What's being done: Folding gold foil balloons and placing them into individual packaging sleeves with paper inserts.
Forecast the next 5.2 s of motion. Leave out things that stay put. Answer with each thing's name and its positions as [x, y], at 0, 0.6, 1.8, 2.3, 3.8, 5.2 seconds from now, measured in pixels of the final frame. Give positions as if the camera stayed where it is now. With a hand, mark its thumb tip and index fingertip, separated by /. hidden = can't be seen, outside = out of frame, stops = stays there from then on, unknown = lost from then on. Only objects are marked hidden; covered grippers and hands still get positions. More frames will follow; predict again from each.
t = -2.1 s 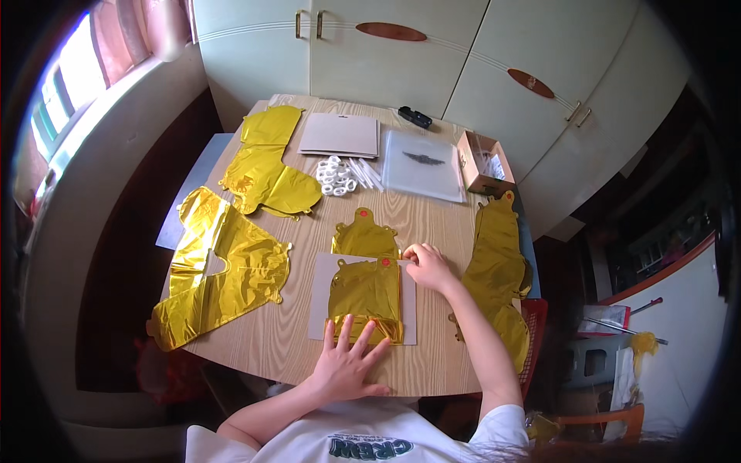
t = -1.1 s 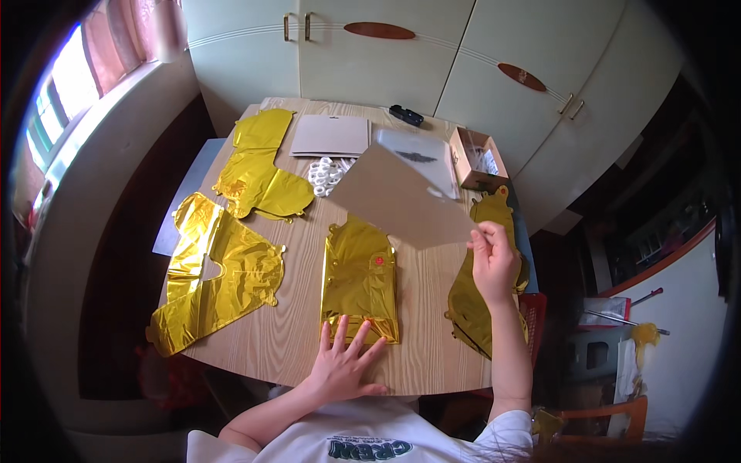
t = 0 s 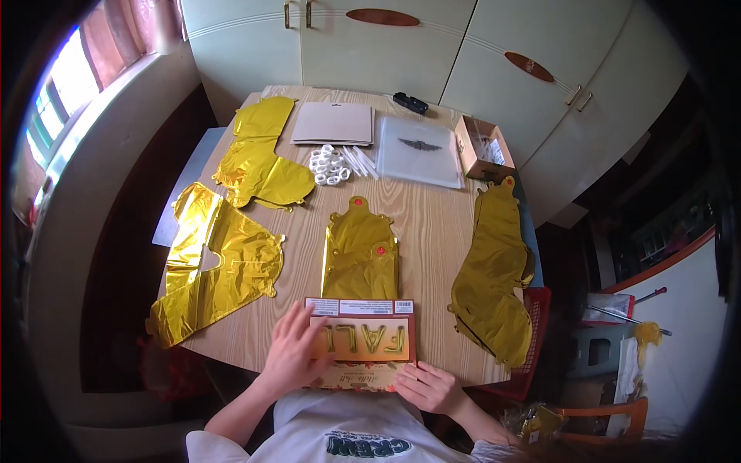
gold foil balloon: [361, 259] [357, 254] [358, 238] [359, 238] [361, 236] [357, 296]
printed FALL cardboard insert: [360, 343] [361, 338] hidden [362, 307] hidden [363, 315]
left hand: [329, 355]/[322, 317] [368, 371]/[372, 330] unknown
right hand: [405, 391]/[399, 385] [387, 280]/[382, 267] [387, 259]/[384, 231] [384, 245]/[388, 220] [382, 253]/[379, 237] [394, 287]/[387, 288]

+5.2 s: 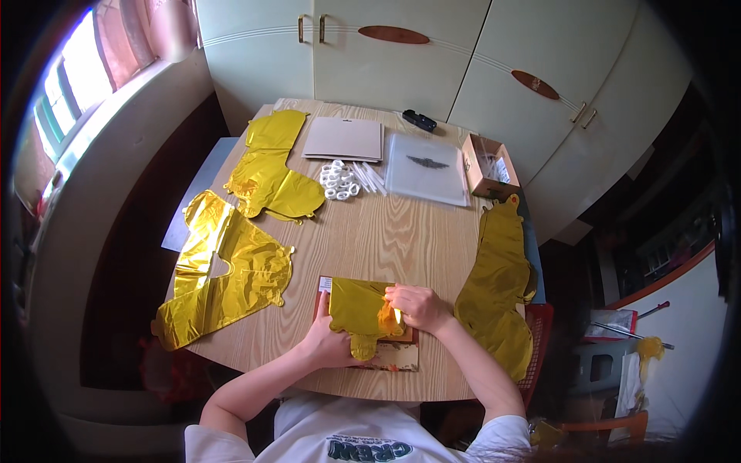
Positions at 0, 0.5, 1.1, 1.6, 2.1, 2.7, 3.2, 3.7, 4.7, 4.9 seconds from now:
gold foil balloon: [364, 308] [363, 310] [373, 315] [366, 315] [366, 315] [367, 320] [364, 317] [367, 317] [377, 316] [376, 315]
left hand: [371, 362]/[376, 319] [328, 305]/[334, 284] [374, 320]/[369, 278] [363, 318]/[353, 273] [364, 295]/[367, 258] [379, 310]/[397, 288] [380, 302]/[396, 286] [382, 304]/[398, 286] [381, 318]/[402, 294] [380, 319]/[402, 298]
right hand: [399, 301]/[393, 302] [398, 301]/[393, 302] [400, 299]/[393, 291] [377, 314]/[392, 283] [380, 318]/[405, 281] [362, 353]/[374, 321] [377, 321]/[379, 316] [373, 329]/[377, 328] [363, 371]/[366, 345] [366, 370]/[365, 349]

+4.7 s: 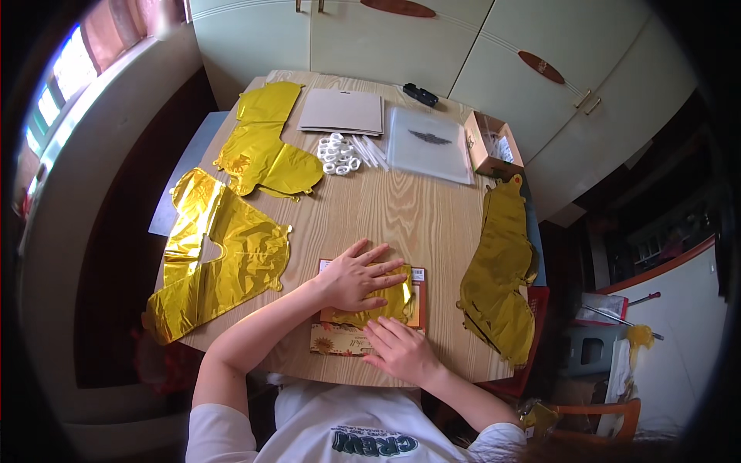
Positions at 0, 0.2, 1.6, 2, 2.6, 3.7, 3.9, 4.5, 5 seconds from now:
left hand: [384, 301]/[406, 275] [383, 302]/[406, 279] [379, 327]/[407, 291] [379, 326]/[404, 299] [380, 325]/[405, 290] [380, 323]/[402, 283] [380, 325]/[406, 294] [380, 325]/[405, 300] [381, 327]/[402, 286]
right hand: [366, 357]/[370, 329] [369, 356]/[368, 334] [394, 358]/[386, 343] [406, 328]/[403, 322] [404, 275]/[400, 263] [404, 298]/[403, 275] [410, 300]/[405, 279] [405, 286]/[400, 271] [399, 289]/[401, 269]

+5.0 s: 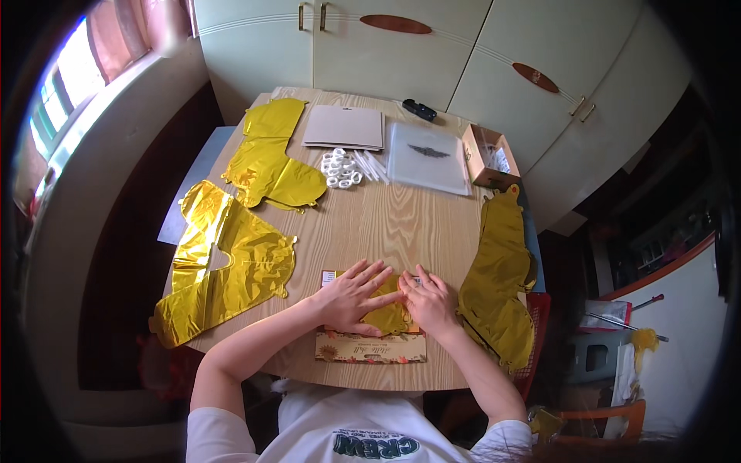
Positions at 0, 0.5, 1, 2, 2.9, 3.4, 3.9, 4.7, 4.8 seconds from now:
gold foil balloon: [381, 307] [372, 303] [370, 302] [377, 305] [373, 308] [367, 323] [338, 361] [365, 324] [365, 323]
printed FALL cardboard insert: [372, 321] [372, 321] [372, 321] [373, 329] [391, 387] [487, 315] [437, 297] [374, 326] [374, 326]
left hand: [382, 332]/[402, 293] [356, 328]/[355, 269] [344, 328]/[341, 269] [387, 319]/[402, 287] [386, 321]/[402, 291] [373, 367]/[392, 319] [321, 390]/[343, 376] [341, 318]/[353, 312] [341, 317]/[353, 310]
right hand: [400, 297]/[402, 278] [390, 310]/[401, 276] [389, 330]/[401, 276] [361, 385]/[371, 366] [413, 424]/[403, 414] [514, 349]/[516, 337] [469, 307]/[487, 282] [383, 340]/[390, 298] [380, 341]/[387, 295]

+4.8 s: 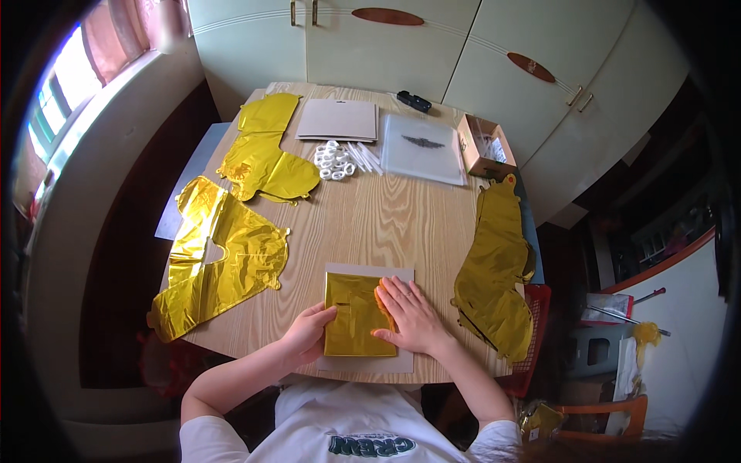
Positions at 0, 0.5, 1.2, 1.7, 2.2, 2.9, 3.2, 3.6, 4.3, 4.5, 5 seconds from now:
gold foil balloon: [359, 315] [364, 317] [357, 315] [315, 338] [323, 344] [328, 350] [331, 350] [318, 336] [317, 319] [318, 321] [327, 325]
printed FALL cardboard insert: [368, 317] [368, 317] [364, 317] [327, 336] [332, 342] [337, 347] [339, 347] [330, 333] [326, 317] [325, 319] [332, 322]
clear plastic sleeve: hidden hidden hidden hidden [426, 148] [421, 151] [424, 124] [401, 221] [391, 262] [390, 265] [390, 271]
left hand: [335, 309]/[347, 301] [359, 339]/[361, 292] [325, 350]/[333, 279] [293, 385]/[300, 388] [305, 380]/[314, 382] [315, 387]/[321, 388] [317, 385]/[323, 383] [301, 377]/[313, 376] [307, 357]/[321, 356] [310, 358]/[321, 358] [321, 363]/[333, 364]
right hand: [374, 333]/[381, 287] [372, 337]/[381, 286] [373, 352]/[380, 286] [345, 365]/[326, 302] [413, 164]/[419, 147] [417, 166]/[419, 163] [461, 128]/[462, 129] [394, 230]/[396, 229] [363, 283]/[358, 269] [366, 290]/[356, 271] [364, 295]/[358, 280]

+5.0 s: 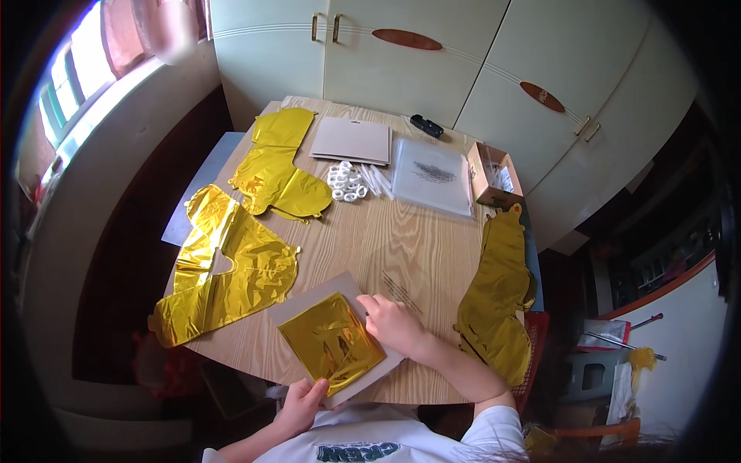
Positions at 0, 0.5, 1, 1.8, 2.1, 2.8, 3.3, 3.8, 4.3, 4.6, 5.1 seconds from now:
gold foil balloon: [331, 343] [328, 340] [328, 339] [317, 373] [317, 379] [319, 369] [320, 365] [328, 365] [338, 362] [336, 363] [342, 362]
printed FALL cardboard insert: [337, 340] [333, 335] [332, 334] [320, 365] [318, 372] [320, 364] [323, 359] [330, 360] [338, 358] [335, 359] [341, 356]
clear plastic sleeve: [397, 295] [386, 286] [384, 284] [353, 304] [352, 309] [343, 310] [338, 324] [334, 349] [336, 355] [334, 356] [340, 354]
left hand: [323, 380]/[335, 381] [331, 378]/[343, 377] [331, 380]/[341, 379] [327, 410]/[338, 414] [309, 403]/[322, 406] [313, 396]/[327, 396] [317, 393]/[331, 394] [323, 397]/[335, 398] [319, 401]/[330, 401] [323, 402]/[332, 400] [328, 399]/[335, 403]
right hand: [370, 316]/[365, 302] [362, 315]/[363, 316] [349, 303]/[353, 304] [327, 339]/[328, 341] [325, 346]/[326, 348] [347, 349]/[347, 350] [340, 360]/[340, 360] [343, 377]/[342, 374] [345, 387]/[342, 381] [346, 389]/[343, 383] [338, 401]/[336, 387]

